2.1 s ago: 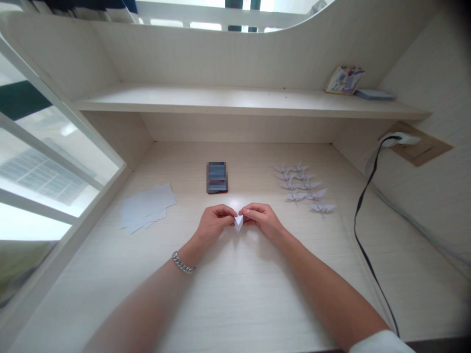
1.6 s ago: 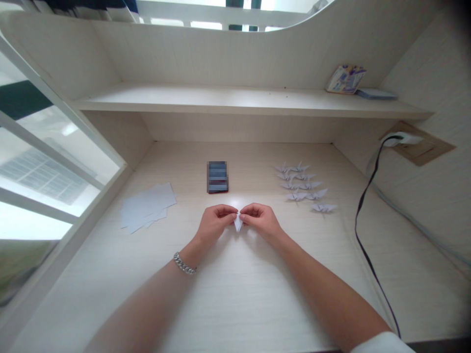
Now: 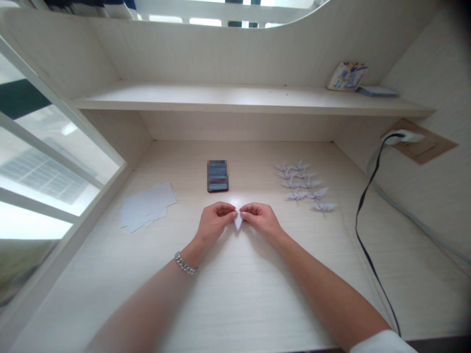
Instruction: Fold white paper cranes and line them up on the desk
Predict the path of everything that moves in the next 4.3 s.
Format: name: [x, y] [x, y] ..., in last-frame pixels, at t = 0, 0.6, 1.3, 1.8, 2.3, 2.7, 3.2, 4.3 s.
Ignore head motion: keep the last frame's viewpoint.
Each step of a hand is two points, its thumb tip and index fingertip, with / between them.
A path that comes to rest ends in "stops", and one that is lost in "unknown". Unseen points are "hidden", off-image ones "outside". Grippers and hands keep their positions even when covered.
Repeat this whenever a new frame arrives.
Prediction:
left hand: [237, 215]/[235, 210] [238, 215]/[235, 210] [238, 216]/[234, 211] [238, 215]/[234, 210] [236, 213]/[233, 210] [237, 214]/[233, 211] [236, 212]/[231, 207] [233, 209]/[226, 203]

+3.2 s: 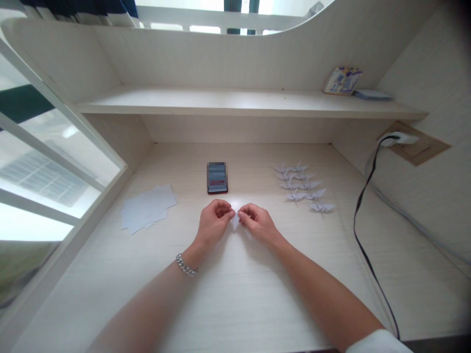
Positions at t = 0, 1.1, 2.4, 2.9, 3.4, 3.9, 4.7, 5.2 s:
partly folded white paper crane: [235, 219] [234, 216] [234, 207] stops
right hand: [241, 214]/[239, 216] [240, 214]/[238, 215] [241, 214]/[238, 210] [238, 216]/[237, 207] [239, 213]/[235, 209] [239, 213]/[235, 207] [240, 212]/[240, 207] [240, 213]/[236, 210]

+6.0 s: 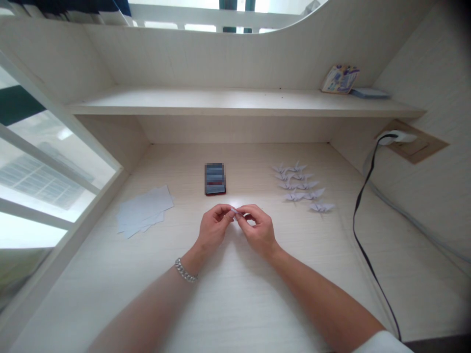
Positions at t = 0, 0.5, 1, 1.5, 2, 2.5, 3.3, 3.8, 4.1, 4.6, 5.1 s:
right hand: [239, 217]/[235, 213] [239, 215]/[239, 213] [240, 213]/[237, 209] [240, 213]/[239, 208] [239, 213]/[237, 211] [240, 211]/[238, 213] [234, 219]/[235, 222] [233, 220]/[235, 225] [235, 216]/[237, 221] [238, 213]/[237, 219] [238, 214]/[235, 216]

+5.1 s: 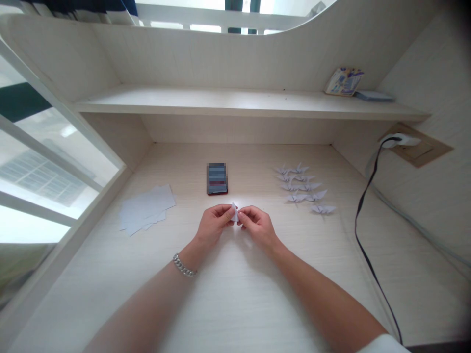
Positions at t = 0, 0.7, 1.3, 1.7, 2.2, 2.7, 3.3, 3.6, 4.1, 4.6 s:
partly folded white paper crane: [235, 214] [238, 215] [239, 217] [239, 217] [239, 219] [237, 218] [238, 219] [240, 223] stops
left hand: [237, 211]/[238, 212] [239, 212]/[243, 211] [240, 215]/[243, 214] [240, 215]/[243, 214] [241, 216]/[241, 210] [238, 212]/[238, 210] [240, 214]/[242, 214] [243, 217]/[244, 216] [243, 220]/[245, 217] [243, 221]/[243, 221]
right hand: [240, 214]/[237, 216] [243, 215]/[240, 214] [241, 214]/[241, 214] [242, 214]/[240, 215] [241, 216]/[242, 217] [242, 216]/[242, 215] [243, 217]/[243, 214] [245, 221]/[244, 219] stops

